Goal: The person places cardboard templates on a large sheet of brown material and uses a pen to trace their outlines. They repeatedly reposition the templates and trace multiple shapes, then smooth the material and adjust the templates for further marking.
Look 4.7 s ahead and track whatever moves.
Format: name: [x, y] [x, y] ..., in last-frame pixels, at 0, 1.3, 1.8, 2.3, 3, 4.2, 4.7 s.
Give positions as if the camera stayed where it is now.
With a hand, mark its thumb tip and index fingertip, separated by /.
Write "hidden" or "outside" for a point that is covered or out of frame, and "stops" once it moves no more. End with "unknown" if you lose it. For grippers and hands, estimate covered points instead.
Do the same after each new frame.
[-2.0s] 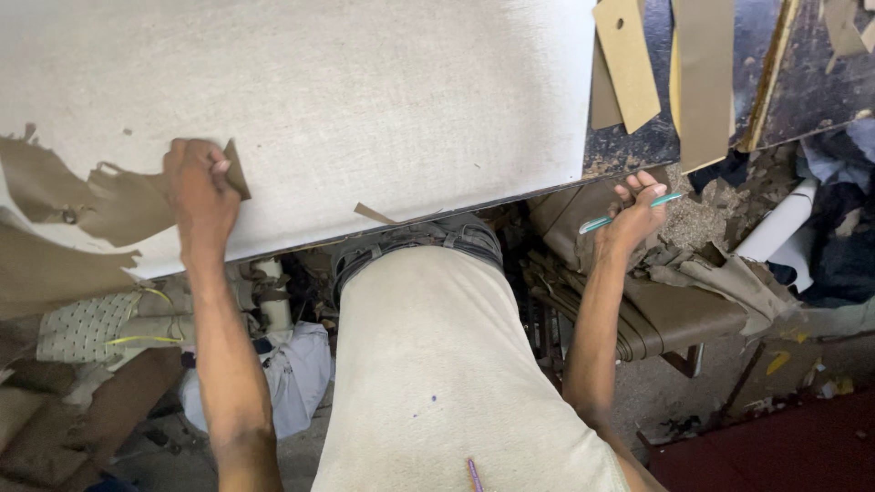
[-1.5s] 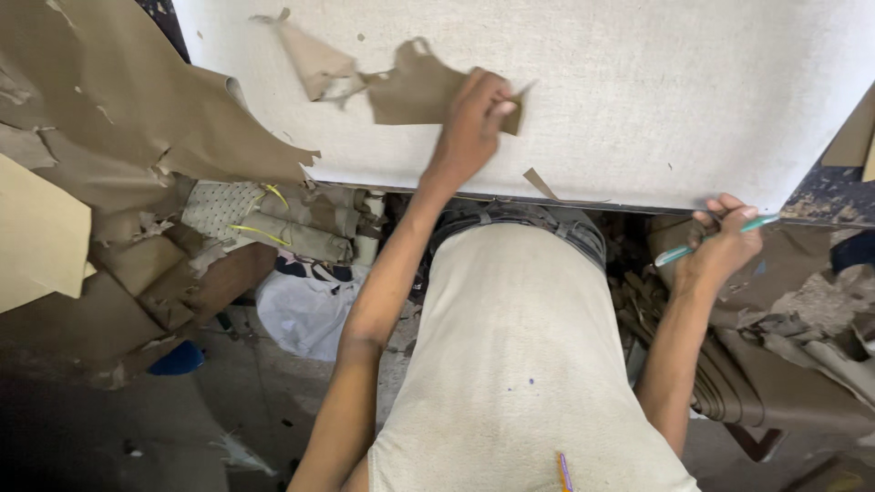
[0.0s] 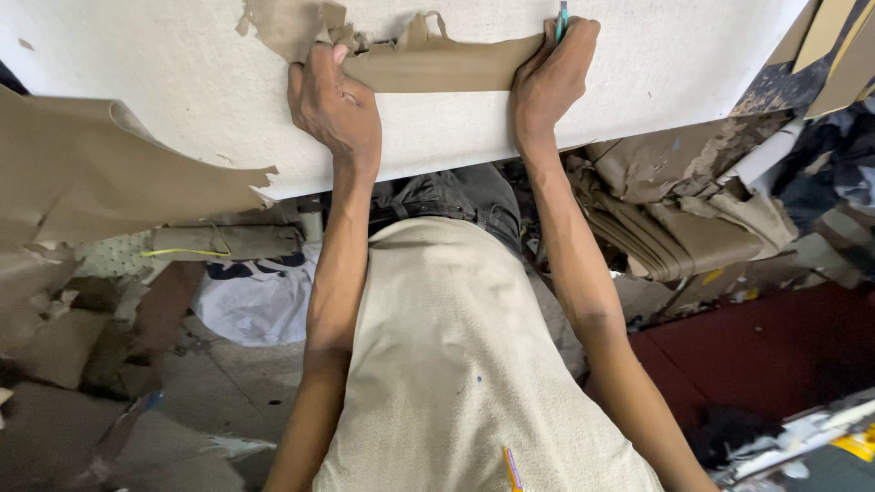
teal craft knife: [562, 23] [596, 34] [588, 12] [734, 7] [755, 1] [517, 77] [509, 82]
yellow cardboard template with hole: [824, 33] [824, 33] [824, 33] [824, 33] outside [559, 73] [550, 82]
narrow ragged brown leather scrap: [410, 61] [441, 39] [432, 45] [430, 31] [422, 26] [419, 17] [428, 47]
left hand: [328, 57]/[339, 65] [426, 91]/[397, 61] [549, 133]/[558, 58] [429, 95]/[423, 36] [431, 93]/[400, 43] [409, 33]/[380, 26] [422, 35]/[404, 41]
right hand: [554, 22]/[558, 35] [552, 36]/[575, 38] outside outside [724, 5]/outside [518, 87]/[513, 58] [511, 89]/[489, 55]

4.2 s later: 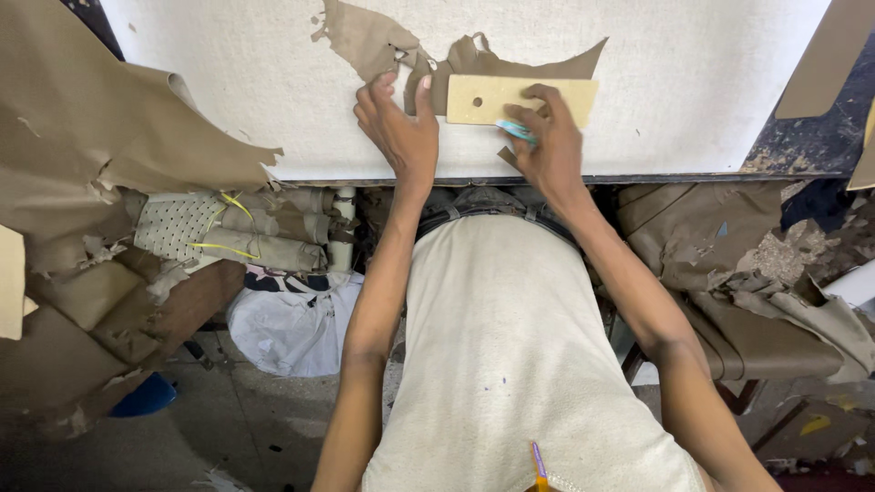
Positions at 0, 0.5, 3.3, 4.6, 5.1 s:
teal craft knife: [517, 130] [506, 132] hidden [562, 130] [570, 122]
yellow cardboard template with hole: [521, 102] [510, 106] [518, 105] [483, 119] [484, 168]
narrow ragged brown leather scrap: [431, 71] [379, 87] stops
left hand: [424, 84]/[402, 78] [434, 87]/[420, 91] [558, 189]/[551, 114] [520, 172]/[531, 120] [490, 211]/[519, 165]
right hand: [518, 140]/[512, 113] [510, 139]/[488, 106] [523, 59]/[502, 57] [561, 127]/[567, 109] [566, 133]/[569, 124]

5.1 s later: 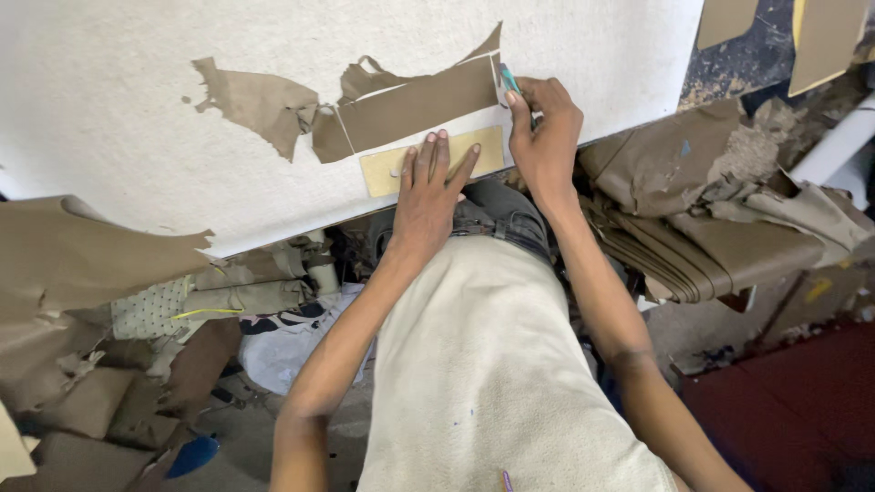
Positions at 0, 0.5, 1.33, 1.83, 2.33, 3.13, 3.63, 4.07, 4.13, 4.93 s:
teal craft knife: [510, 82] [457, 72] [751, 48] [662, 57] [612, 30] [516, 70] [523, 157] [525, 203] [521, 207] [575, 100]
yellow cardboard template with hole: [432, 161] [481, 157] [820, 6] outside outside hidden hidden [604, 56] stops
narrow ragged brown leather scrap: [294, 112] [294, 112] [294, 112] [294, 112] [375, 83] hidden hidden hidden hidden hidden
large irregular brown leather piece: [75, 257] [75, 257] [75, 257] [75, 257] [75, 257] [75, 257] hidden hidden hidden [323, 125]
rectangular brown leather piece: [417, 105] [397, 111] outside outside stops
left hand: [455, 195]/[470, 141] [448, 168]/[446, 151] [642, 90]/[636, 58] [450, 45]/[447, 31] [352, 89]/[355, 78] [442, 197]/[446, 185] unknown
right hand: [509, 95]/[510, 84] [455, 91]/[460, 76] [734, 17]/[738, 22] [640, 48]/[641, 32] [607, 32]/[606, 6] [503, 89]/[509, 90] [504, 179]/[521, 171] [503, 215]/[527, 209] [501, 218]/[525, 215] [543, 93]/[547, 93]

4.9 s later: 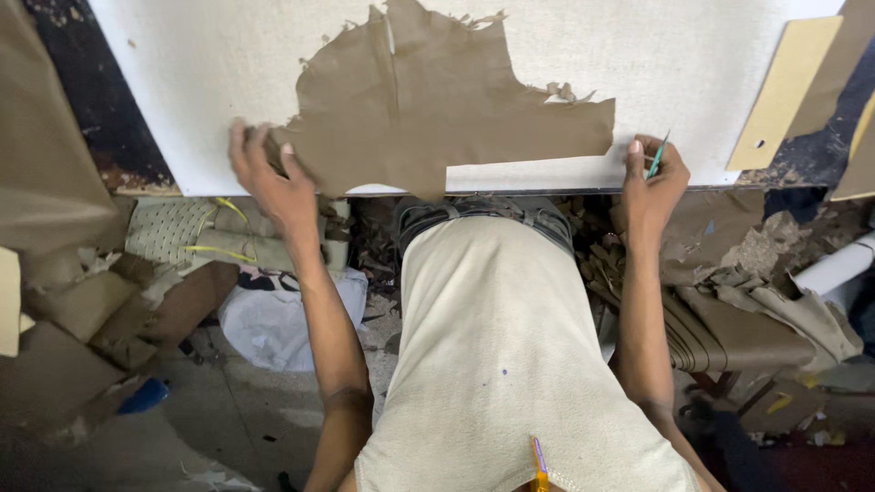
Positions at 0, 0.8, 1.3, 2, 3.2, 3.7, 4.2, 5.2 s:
teal craft knife: [658, 156] [689, 104] [561, 100] [591, 155] [639, 179] [641, 178] [687, 135] [646, 123]
large irregular brown leather piece: [424, 109] [483, 108] [457, 120] [477, 122] [477, 122] [477, 122] [467, 107] [481, 97]
left hand: [298, 147]/[275, 124] [349, 101]/[335, 110] [315, 140]/[310, 130] [494, 155]/[501, 103] [385, 166]/[357, 129] [357, 174]/[346, 130] [322, 154]/[287, 140] [316, 130]/[291, 127]
right hand: [631, 141]/[632, 143] [664, 109]/[680, 94] [569, 89]/[569, 60] [589, 138]/[600, 113] [605, 155]/[623, 140] [608, 156]/[624, 140] [638, 122]/[670, 118] [638, 99]/[641, 128]

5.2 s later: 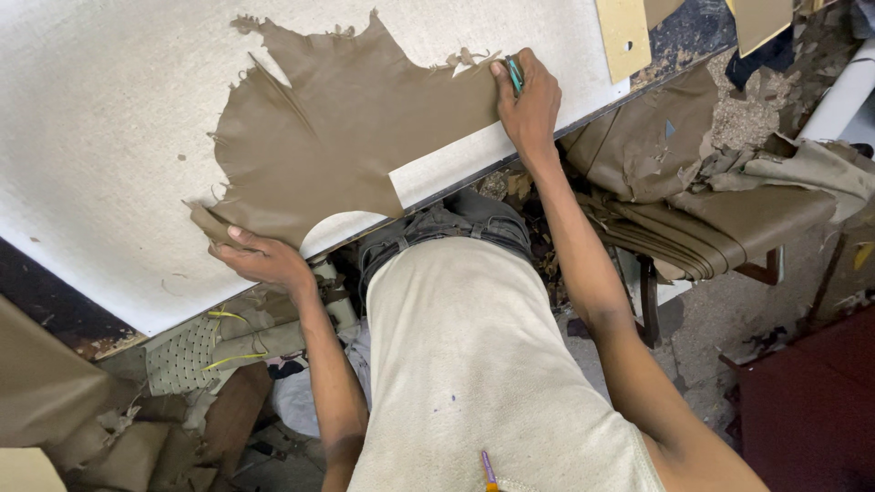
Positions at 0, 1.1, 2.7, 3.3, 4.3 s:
teal craft knife: [514, 74] [553, 186] [560, 19] [402, 55] [344, 121]
yellow cardboard template with hole: [623, 34] [623, 34] [456, 38] [333, 144] [331, 142]
large irregular brown leather piece: [349, 130] [382, 147] [414, 150] stops
left hand: [228, 227]/[211, 234] [259, 170]/[255, 165] [322, 194]/[308, 189] [327, 195]/[308, 186] [412, 185]/[351, 161]
right hand: [494, 57]/[513, 80] [543, 179]/[554, 184] outside [377, 76]/[378, 46] [370, 119]/[335, 104]

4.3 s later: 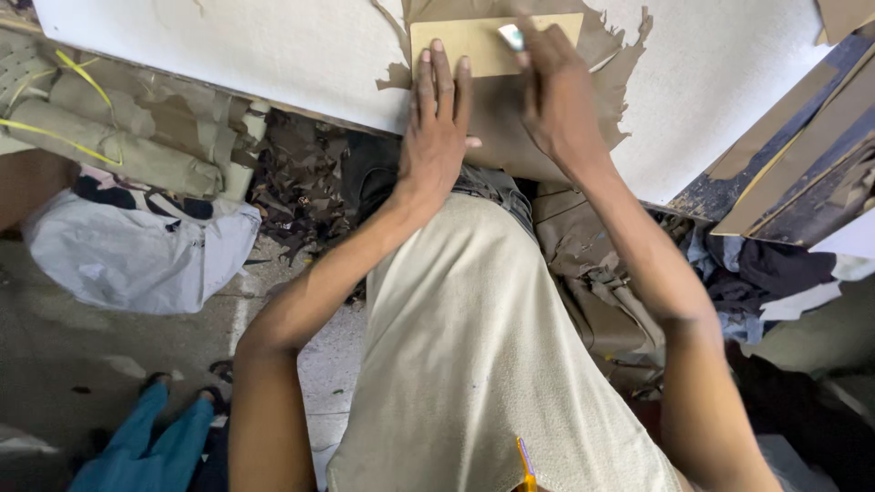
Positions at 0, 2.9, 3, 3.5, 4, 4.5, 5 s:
teal craft knife: [514, 38] [519, 158] [519, 151] [552, 134] [569, 66] [570, 75] [571, 77]
ragged brown leather offcut: hidden hidden outside [297, 180] hidden hidden hidden
tiny brown leather scrap: [394, 77] [394, 77] [394, 77] [394, 77] [388, 94] stops
right hand: [534, 61]/[527, 18] [520, 166]/[521, 153] [522, 160]/[519, 146] [554, 139]/[550, 125] [546, 59]/[563, 43] [549, 71]/[560, 65] [552, 70]/[561, 66]

